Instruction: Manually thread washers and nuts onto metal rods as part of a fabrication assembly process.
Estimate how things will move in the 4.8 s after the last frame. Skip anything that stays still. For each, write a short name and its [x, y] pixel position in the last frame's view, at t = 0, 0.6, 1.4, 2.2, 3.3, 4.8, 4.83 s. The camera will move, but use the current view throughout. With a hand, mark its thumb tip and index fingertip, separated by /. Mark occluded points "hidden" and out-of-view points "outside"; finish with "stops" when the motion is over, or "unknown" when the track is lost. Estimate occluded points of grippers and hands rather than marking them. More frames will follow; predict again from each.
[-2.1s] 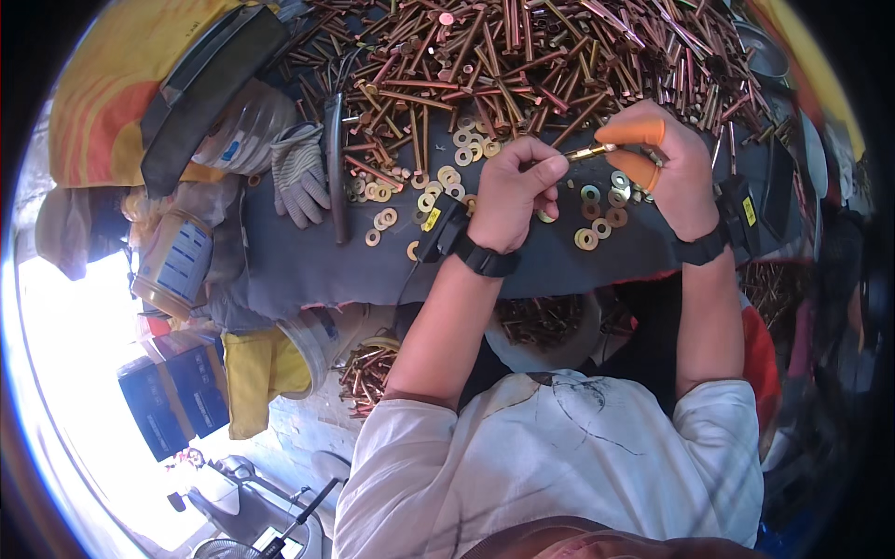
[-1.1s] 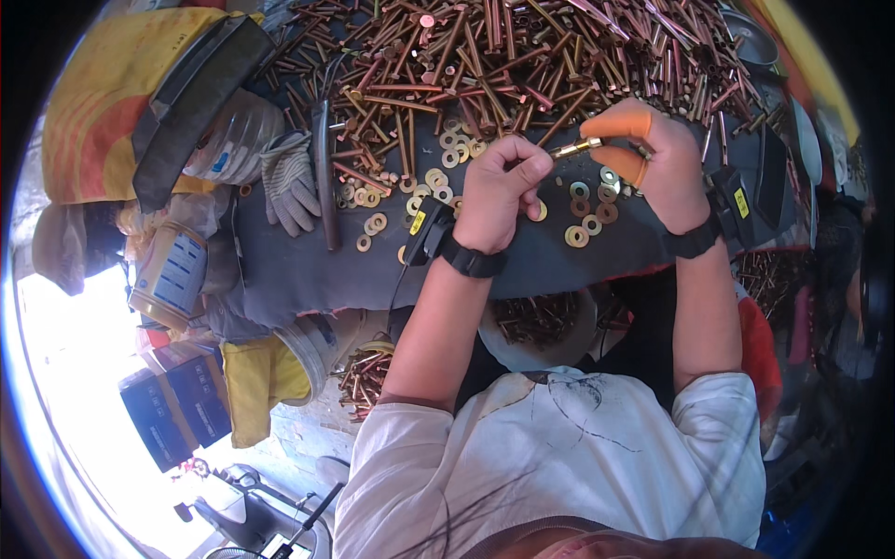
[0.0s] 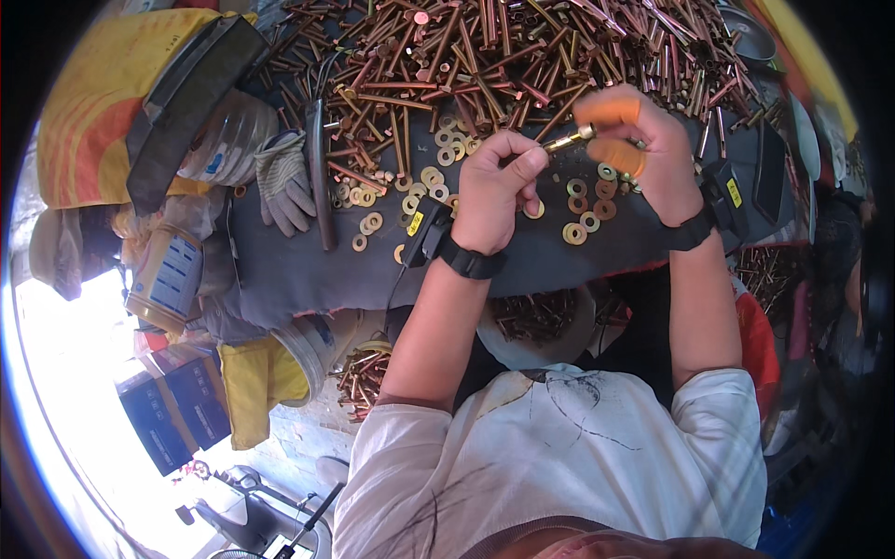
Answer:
sleeve anchor bolt with nut: [562, 140] [509, 113] hidden hidden hidden hidden hidden
copper-coloured bolt: hidden hidden hidden [479, 102] [556, 126] [462, 158] [461, 158]
pinkish metal sleeve: hidden hidden hidden [611, 106] [604, 77] hidden hidden
left hand: [541, 150]/[538, 157] [482, 135]/[499, 135] [422, 155]/[393, 140] [458, 131]/[463, 113] [523, 150]/[531, 138] [439, 156]/[454, 145] [439, 156]/[454, 146]
right hand: [587, 144]/[592, 118] [680, 97]/[570, 94] [543, 99]/[526, 72] [615, 151]/[612, 137] [601, 87]/[617, 44] [562, 99]/[566, 83] [551, 104]/[553, 85]

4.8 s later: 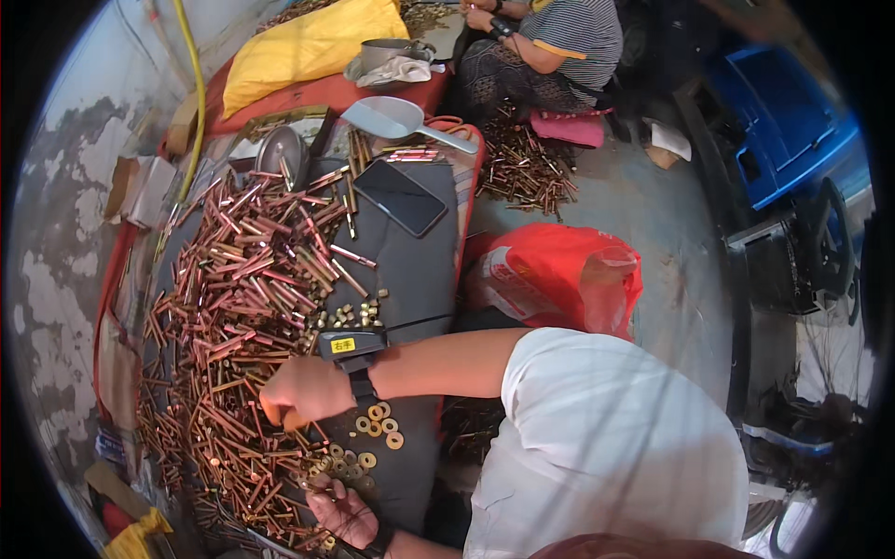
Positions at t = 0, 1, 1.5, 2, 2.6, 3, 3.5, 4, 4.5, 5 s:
copper-coloured bolt: [320, 482] [318, 487] [324, 477] [324, 468] [331, 461] [323, 457] hidden hidden hidden hidden
copper-coloured bolt: hidden hidden hidden hidden hidden hidden hidden [290, 485] [295, 488] [301, 451]
left hand: [313, 498]/[312, 480] [318, 489]/[323, 488] [328, 482]/[326, 479] [331, 472]/[334, 470] [336, 466]/[338, 466] [321, 471]/[326, 469] [333, 497]/[336, 485] [310, 487]/[287, 492] [291, 490]/[270, 495] [293, 484]/[295, 484]
right hand: [294, 424]/[282, 416] [317, 475]/[312, 457] [326, 476]/[312, 460] [323, 471]/[301, 461] [331, 460]/[316, 448] [288, 456]/[275, 443] [288, 428]/[302, 433] [348, 434]/[334, 438] [363, 443]/[346, 444] [319, 427]/[297, 426]

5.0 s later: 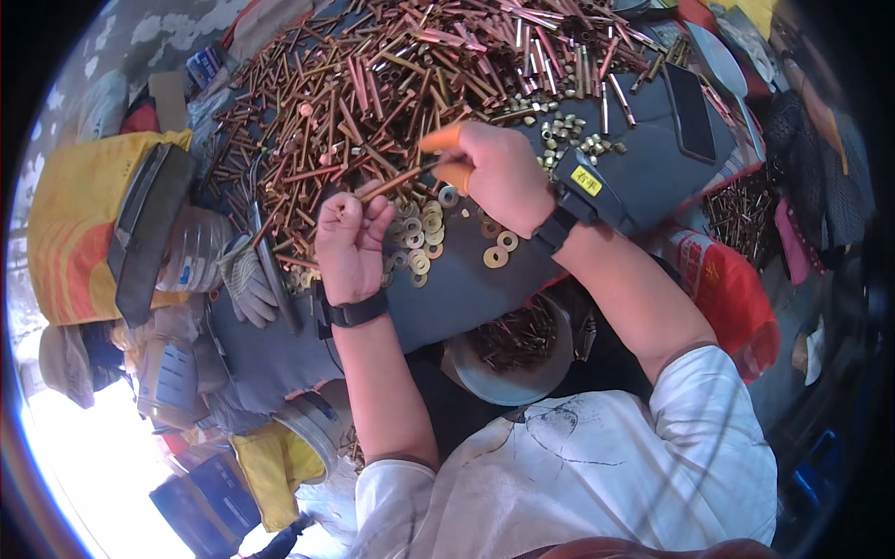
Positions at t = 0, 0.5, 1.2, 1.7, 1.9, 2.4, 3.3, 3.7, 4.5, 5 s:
copper-coloured bolt: [394, 182] [380, 179] [442, 156] [457, 156] [454, 155] [476, 181] [466, 172] [470, 173] [453, 187] [451, 184]
brass washer: [439, 158] [402, 162] [431, 177] [439, 177] [436, 176] hidden hidden hidden hidden hidden
pinkish metal sleeve: hidden hidden hidden [514, 95] [506, 100] [485, 175] hidden hidden hidden hidden
left hand: [349, 202]/[352, 203] [356, 195]/[365, 176] [417, 181]/[425, 182] [428, 180]/[438, 188] [427, 179]/[434, 187] [448, 179]/[461, 163] [446, 184]/[451, 189] [451, 183]/[456, 188] [429, 199]/[435, 202] [428, 196]/[434, 202]
right hand: [445, 177]/[428, 154] [417, 150]/[410, 141] [597, 104]/[601, 73] [514, 105]/[503, 97] [508, 107]/[497, 96] [478, 191]/[472, 169] [488, 164]/[477, 141] [491, 169]/[482, 145] [469, 167]/[482, 156] [467, 175]/[461, 151]

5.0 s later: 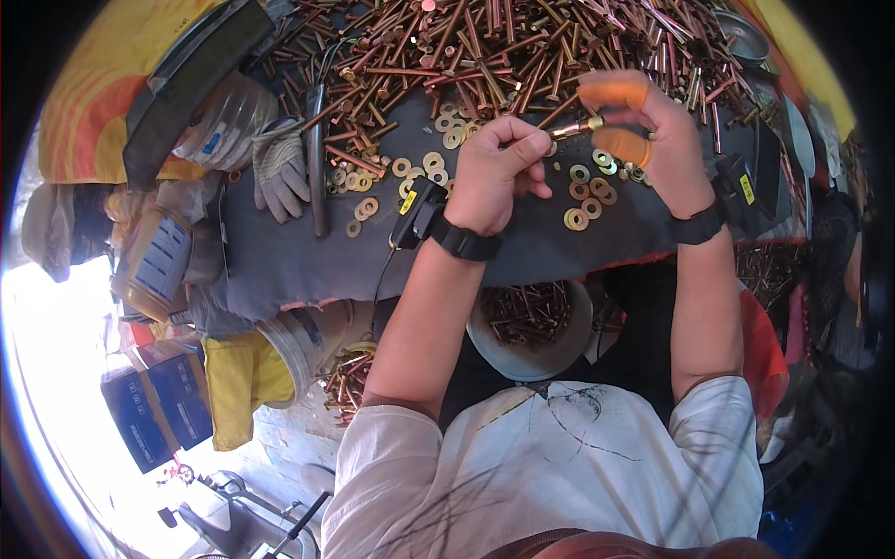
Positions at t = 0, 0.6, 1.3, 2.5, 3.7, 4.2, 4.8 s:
copper-coloured bolt: [568, 131] [520, 111] hidden hidden hidden hidden hidden
copper-coloured bolt: hidden hidden [366, 164] [538, 124] [571, 118] [554, 131] [532, 118]
brass washer: hidden hidden hidden [562, 107] [544, 127] hidden hidden
pinkish metal sleeve: hidden hidden hidden hidden [628, 113] [561, 128] hidden
left hand: [543, 133]/[543, 141] [497, 127]/[518, 127] [359, 177]/[350, 158] [525, 127]/[536, 130] [538, 127]/[540, 128] [545, 142]/[547, 135] [506, 131]/[513, 137]
right hand: [596, 128]/[595, 104] [678, 93]/[552, 82] [555, 151]/[560, 133] [573, 116]/[563, 91] [662, 109]/[651, 98] [575, 129]/[563, 113] [592, 130]/[588, 115]

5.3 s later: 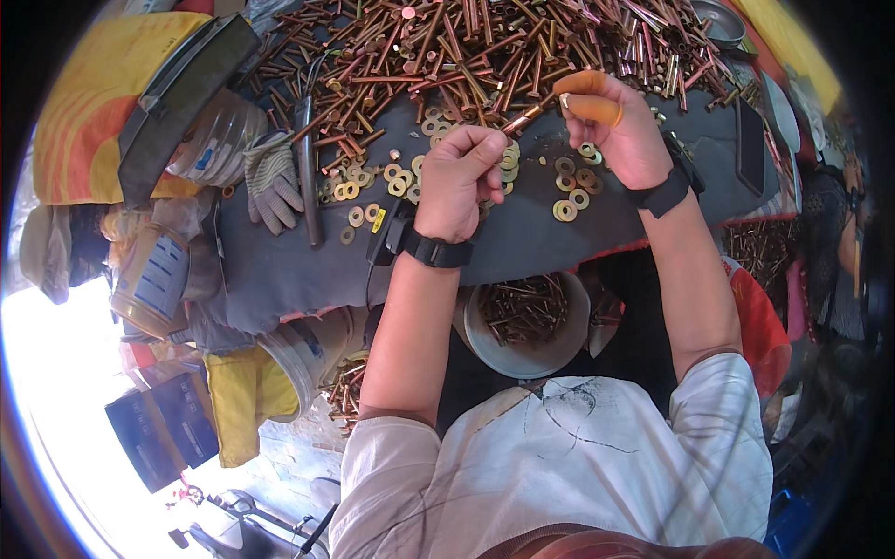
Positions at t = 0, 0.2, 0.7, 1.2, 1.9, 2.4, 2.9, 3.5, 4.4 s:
copper-coloured bolt: [522, 120] [523, 121] [533, 135] [532, 132] [517, 129] [501, 137] [487, 173] hidden hidden
small brass nut: [565, 101] [557, 104] [557, 113] [556, 122] [536, 119] [517, 126] hidden hidden hidden
left hand: [496, 136]/[500, 143] [494, 131]/[498, 142] [507, 136]/[507, 146] [511, 141]/[508, 147] [493, 138]/[495, 150] [478, 147]/[484, 162] [469, 176]/[470, 180] [380, 143]/[354, 145] [318, 171]/[311, 159]
right hand: [577, 107]/[562, 88] [567, 110]/[554, 88] [561, 131]/[562, 121] [560, 128]/[558, 116] [598, 68]/[519, 61] [592, 72]/[500, 100] [511, 158]/[518, 138] [506, 179]/[497, 161] [509, 134]/[491, 116]

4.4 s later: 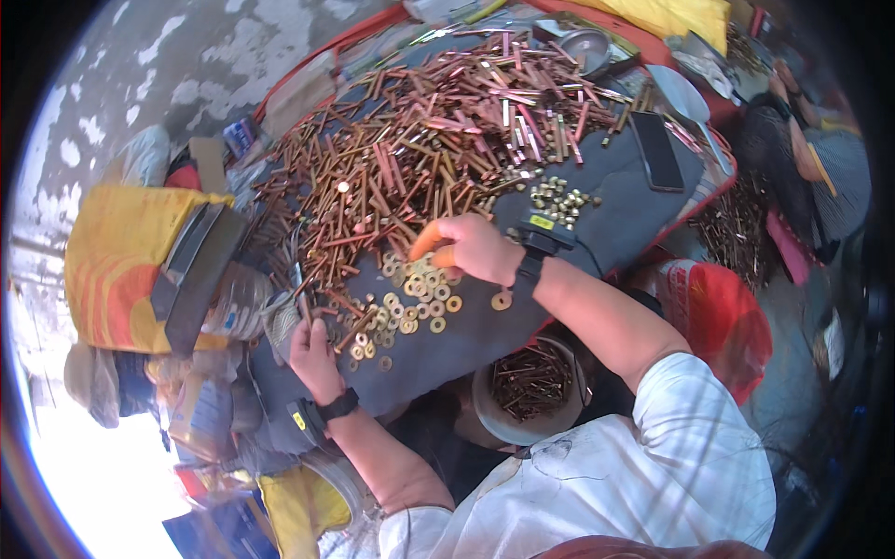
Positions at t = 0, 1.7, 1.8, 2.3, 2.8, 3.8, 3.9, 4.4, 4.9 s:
copper-coloured bolt: [305, 307] [446, 244] [451, 244] [457, 243] [465, 240] [471, 236] [467, 240] [452, 246] [441, 260]
brass washer: [417, 263] [435, 262] [437, 261] [442, 257] [451, 252] hidden hidden hidden hidden
pinkish metal sleeve: hidden [470, 210] [476, 213] [489, 217] [497, 211] hidden hidden hidden hidden
small brass nut: hidden hidden hidden hidden hidden hidden hidden [472, 222] [450, 247]
left hand: [316, 324]/[309, 315] [433, 268]/[433, 260] [432, 267]/[433, 260] [440, 264]/[441, 257] [450, 263]/[449, 252] [455, 250]/[465, 252] [453, 254]/[462, 257] [441, 260]/[445, 262] [431, 272]/[435, 277]
right hand: [435, 263]/[418, 254] [493, 188]/[482, 181] [498, 185]/[487, 179] [504, 187]/[498, 190] [516, 180]/[509, 187] [515, 230]/[515, 218] [509, 226]/[511, 218] [476, 219]/[465, 213] [455, 251]/[448, 237]

